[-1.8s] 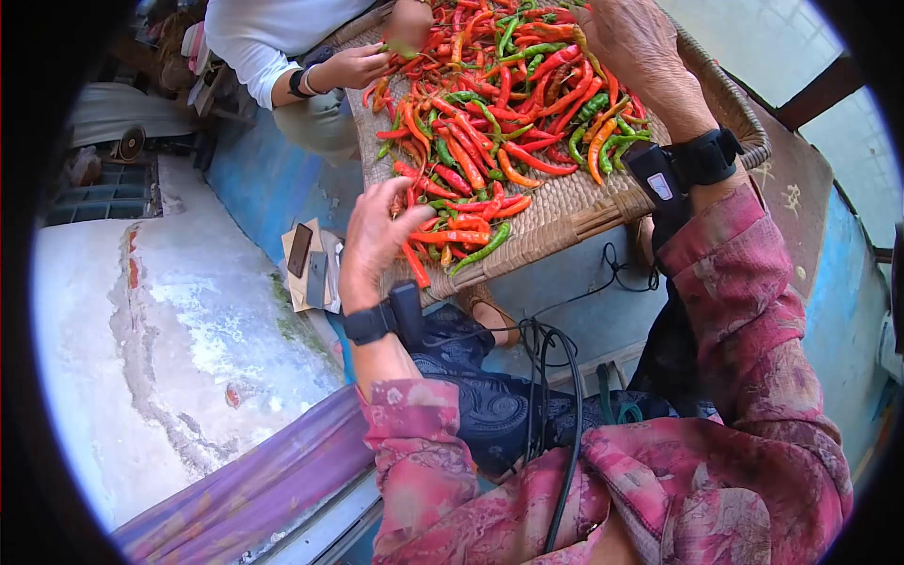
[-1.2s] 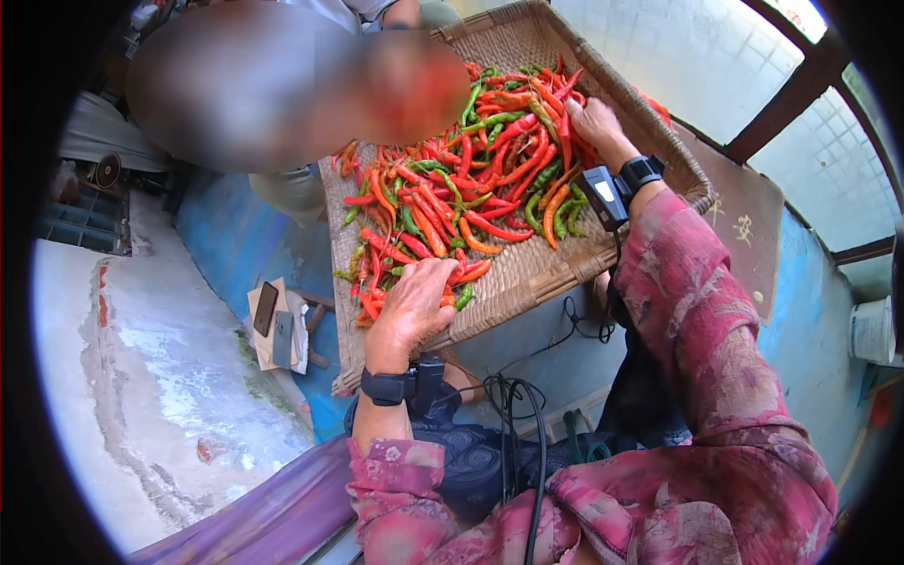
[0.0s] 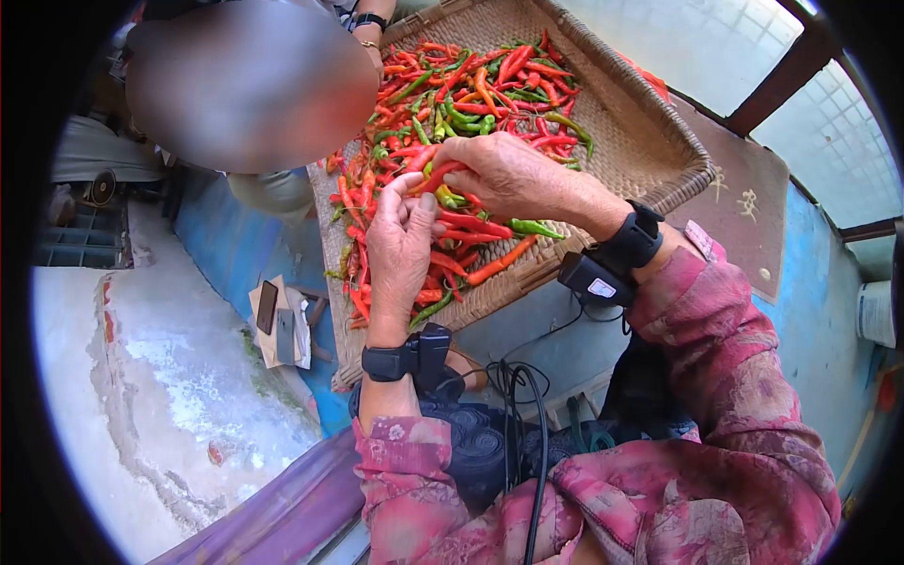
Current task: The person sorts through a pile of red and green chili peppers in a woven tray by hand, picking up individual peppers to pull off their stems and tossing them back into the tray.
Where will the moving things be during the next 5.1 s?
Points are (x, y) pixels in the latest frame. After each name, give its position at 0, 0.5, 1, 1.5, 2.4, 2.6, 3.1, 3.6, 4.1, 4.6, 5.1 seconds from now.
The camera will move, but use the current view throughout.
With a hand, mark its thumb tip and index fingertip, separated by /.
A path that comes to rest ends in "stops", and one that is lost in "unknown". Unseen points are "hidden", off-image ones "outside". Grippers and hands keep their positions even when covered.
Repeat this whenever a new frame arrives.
long red chili pepper: (435, 177) (396, 215) (365, 224) (349, 217) (366, 184) (374, 183) (363, 187) (298, 201) (283, 217) (332, 196) (340, 219)
yellow-green chili pepper: hidden hidden hidden hidden (493, 144) (454, 173) (414, 201) (379, 185) (380, 177) hidden hidden
red chili pepper: hidden hidden hidden hidden hidden hidden hidden (374, 212) (358, 209) (371, 192) (415, 116)
left hand: (434, 197)/(419, 181) (384, 196)/(377, 184) (318, 208)/(335, 198) (326, 201)/(353, 201) (392, 186)/(395, 188) (401, 184)/(402, 185) (396, 181)/(390, 183) (322, 189)/(333, 193) (302, 196)/(313, 205) (362, 186)/(361, 184) (315, 200)/(342, 181)
right hand: (446, 179)/(444, 174) (434, 234)/(431, 221) (426, 237)/(428, 225) (472, 171)/(478, 168) (483, 167)/(478, 152) (448, 194)/(438, 165) (407, 223)/(409, 206) (392, 185)/(397, 183) (403, 175)/(420, 180) (389, 202)/(392, 183) (437, 117)/(439, 103)

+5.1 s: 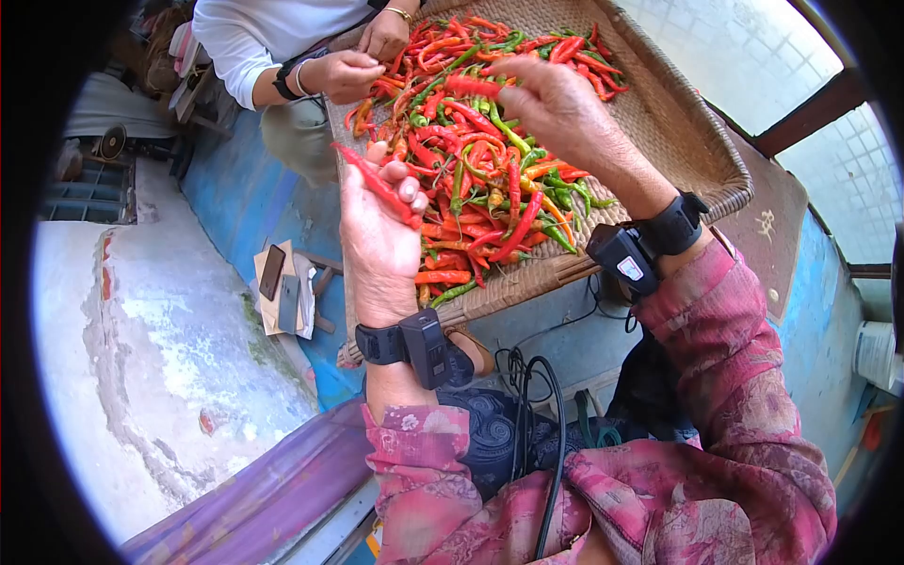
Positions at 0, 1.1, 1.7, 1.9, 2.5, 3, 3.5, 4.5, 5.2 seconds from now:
long red chili pepper: (377, 185) (545, 48) hidden hidden hidden hidden hidden hidden hidden
left hand: (351, 161)/(383, 145) (449, 174)/(442, 179) (433, 189)/(429, 183) (421, 176)/(413, 173) (444, 198)/(434, 183) (426, 188)/(420, 181) (438, 171)/(439, 149) (439, 154)/(445, 149) (454, 158)/(452, 152)
right hand: (498, 91)/(500, 78) (502, 70)/(493, 95) (558, 164)/(562, 165) (500, 179)/(494, 165) (510, 97)/(524, 72) (436, 175)/(413, 154) (419, 145)/(437, 145) (549, 102)/(550, 76) (546, 100)/(541, 82)

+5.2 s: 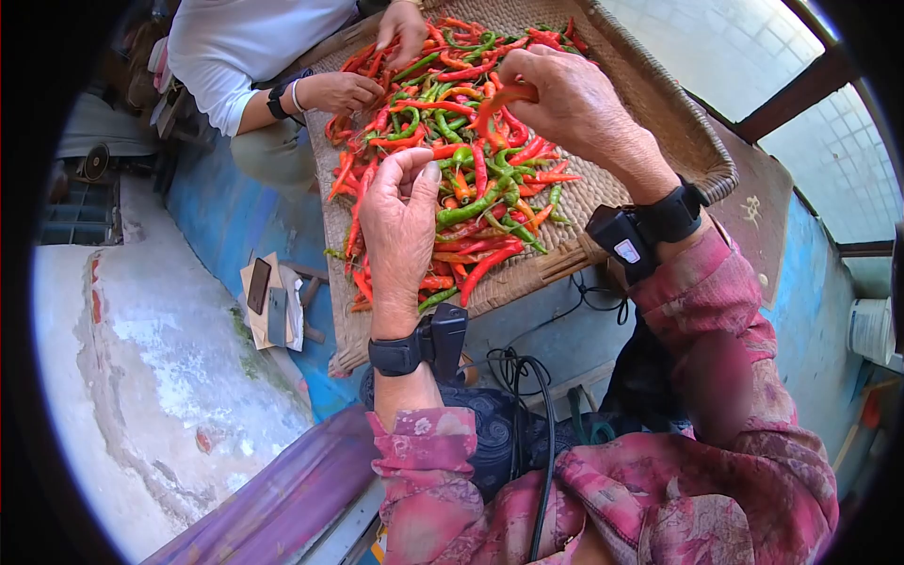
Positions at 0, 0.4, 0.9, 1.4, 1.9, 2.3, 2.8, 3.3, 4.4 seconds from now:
curved orange-red chili pepper: (497, 103) (456, 154) (431, 137) hidden hidden hidden hidden hidden hidden
orange chili pepper: hidden (474, 195) (474, 195) (465, 184) (389, 200) (406, 183) (520, 52) hidden hidden
left hand: (432, 162)/(430, 156) (446, 162)/(444, 153) (393, 151)/(403, 142) (365, 153)/(394, 147) (252, 213)/(283, 182) (366, 160)/(397, 153) (382, 158)/(396, 150) (419, 159)/(430, 156) (484, 205)/(472, 188)
right hand: (523, 98)/(517, 80) (465, 139)/(473, 132) (465, 148)/(469, 152) (450, 199)/(433, 174) (417, 207)/(424, 195) (406, 202)/(414, 196) (488, 92)/(490, 80) (520, 159)/(499, 138) (494, 99)/(496, 79)

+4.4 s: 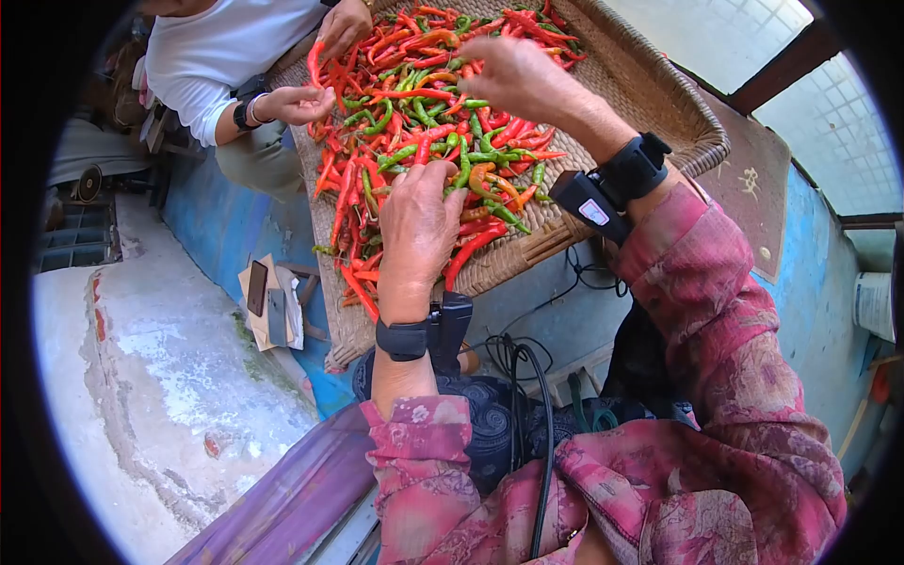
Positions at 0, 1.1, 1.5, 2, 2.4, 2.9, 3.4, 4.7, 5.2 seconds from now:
slender green chili pepper: hidden (405, 157) (489, 57) hidden hidden hidden hidden hidden hidden
bright green chili pepper: hidden hidden hidden hidden hidden (403, 142) (372, 174) (369, 240) (362, 217)
left hand: (462, 189)/(449, 172) (375, 146)/(378, 138) (388, 147)/(395, 140) (382, 143)/(392, 141) (393, 143)/(403, 140) (363, 144)/(371, 140) (334, 150)/(342, 147) (298, 156)/(324, 152) (294, 169)/(318, 151)
right hand: (464, 81)/(466, 60) (423, 167)/(441, 169) (488, 97)/(492, 79) (534, 152)/(515, 116) (532, 194)/(507, 138) (447, 169)/(451, 146) (397, 212)/(403, 182) (401, 161)/(424, 170) (381, 237)/(412, 221)

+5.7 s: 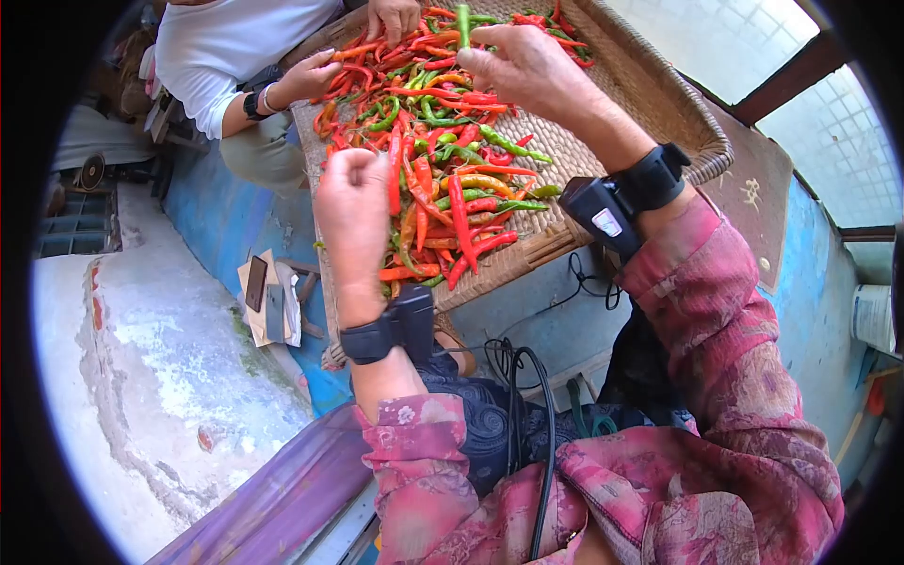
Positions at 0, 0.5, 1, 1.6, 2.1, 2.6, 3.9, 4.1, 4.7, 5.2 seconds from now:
thick red chili pepper: (395, 167) (427, 109) (472, 42) (472, 42) (472, 42) (472, 42) (472, 42) (472, 42) hidden hidden
light green chili pepper: (508, 144) (508, 144) (508, 144) (482, 122) (395, 154) (498, 47) hidden hidden hidden hidden
straight orange-red chili pepper: hidden hidden hidden hidden hidden hidden (410, 176) (420, 111) hidden hidden
left hand: (385, 154)/(370, 153) (415, 145)/(407, 135) (398, 148)/(402, 148) (409, 148)/(413, 152) (364, 142)/(384, 141) (445, 163)/(439, 159) (364, 151)/(370, 141) (342, 155)/(344, 144) (446, 198)/(436, 170) (417, 146)/(431, 154)
right hand: (453, 66)/(463, 67) (403, 115)/(415, 144) (464, 96)/(469, 100) (506, 136)/(508, 123) (424, 168)/(450, 176) (483, 88)/(495, 84) (444, 195)/(462, 190) (458, 126)/(472, 133) (485, 181)/(486, 167) (455, 176)/(469, 181)

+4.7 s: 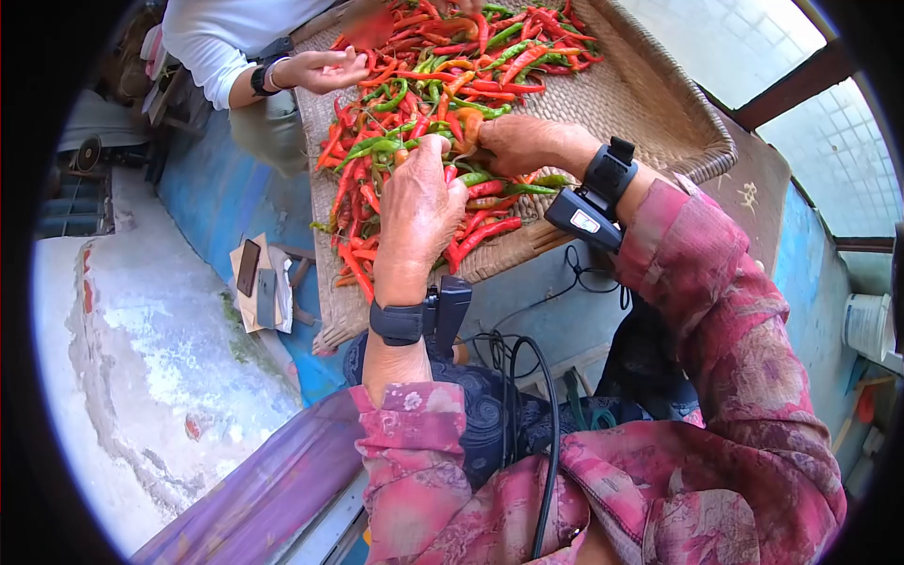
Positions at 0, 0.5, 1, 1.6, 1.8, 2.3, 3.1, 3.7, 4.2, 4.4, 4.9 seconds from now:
yellow-orange chili pepper: (466, 127) (455, 127) (428, 130) hidden hidden hidden hidden hidden hidden hidden hidden
large olive-green chili pepper: hidden (462, 158) (428, 178) (411, 147) (404, 139) (489, 41) hidden hidden hidden hidden hidden
wrinkled green chili pepper: hidden hidden hidden hidden hidden hidden (469, 133) (434, 50) (431, 60) (432, 69) (479, 41)
short red chili pepper: hidden hidden hidden hidden hidden hidden (514, 141) (506, 100) (451, 124) (451, 116) (451, 97)
left hand: (453, 180)/(444, 152) (430, 123)/(442, 133) (426, 118)/(424, 122) (389, 115)/(398, 118) (404, 120)/(404, 118) (376, 118)/(379, 119) (418, 118)/(421, 125) (371, 117)/(390, 119) (429, 114)/(463, 134) (439, 115)/(470, 139) (426, 116)/(454, 147)
right hand: (490, 167)/(492, 154) (466, 155)/(478, 162) (441, 155)/(458, 151) (461, 79)/(482, 71) (412, 162)/(438, 159) (480, 46)/(484, 15) (462, 131)/(484, 139) (458, 72)/(469, 90) (426, 81)/(431, 101) (415, 100)/(429, 116) (451, 64)/(456, 82)

